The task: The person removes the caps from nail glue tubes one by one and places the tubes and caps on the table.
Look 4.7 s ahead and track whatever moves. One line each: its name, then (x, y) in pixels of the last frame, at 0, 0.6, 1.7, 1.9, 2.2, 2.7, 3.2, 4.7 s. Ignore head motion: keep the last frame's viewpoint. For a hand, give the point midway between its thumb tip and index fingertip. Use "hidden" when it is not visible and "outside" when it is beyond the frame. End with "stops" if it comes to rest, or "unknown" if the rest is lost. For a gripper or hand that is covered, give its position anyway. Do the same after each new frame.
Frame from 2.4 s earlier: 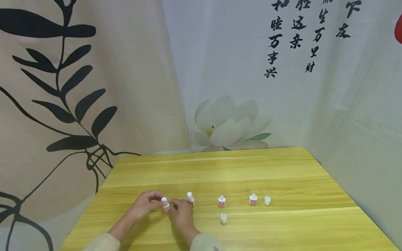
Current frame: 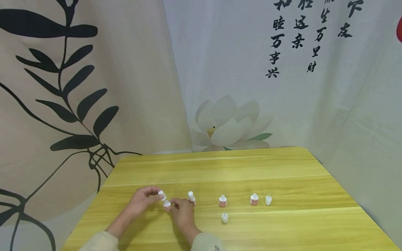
white brush cap: (162, 195) (161, 195) (158, 195) (157, 195) (156, 195) stops
left hand: (160, 195) (158, 194) (155, 193) (154, 193) stops

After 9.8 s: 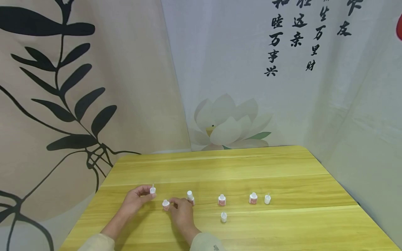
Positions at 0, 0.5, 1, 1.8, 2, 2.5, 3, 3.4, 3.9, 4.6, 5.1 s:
white brush cap: (153, 191) (153, 191) (152, 191) (154, 192) (154, 193) (154, 194) (155, 196) (155, 197) stops
left hand: (151, 192) (151, 191) (151, 191) (152, 193) (152, 193) (152, 194) (153, 197) (154, 198) (154, 200) stops

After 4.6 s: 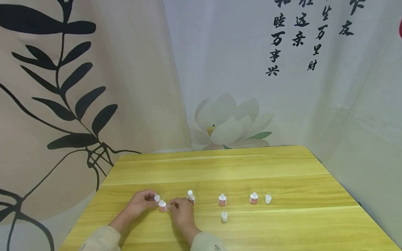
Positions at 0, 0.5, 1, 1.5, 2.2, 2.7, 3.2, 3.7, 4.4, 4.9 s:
left hand: (156, 200) (156, 201) (156, 201) (152, 198) (147, 178) (161, 172) (176, 174) (181, 182) (185, 189) (186, 190)
right hand: (164, 206) (165, 205) (165, 206) (164, 207) (173, 210) (189, 200) stops

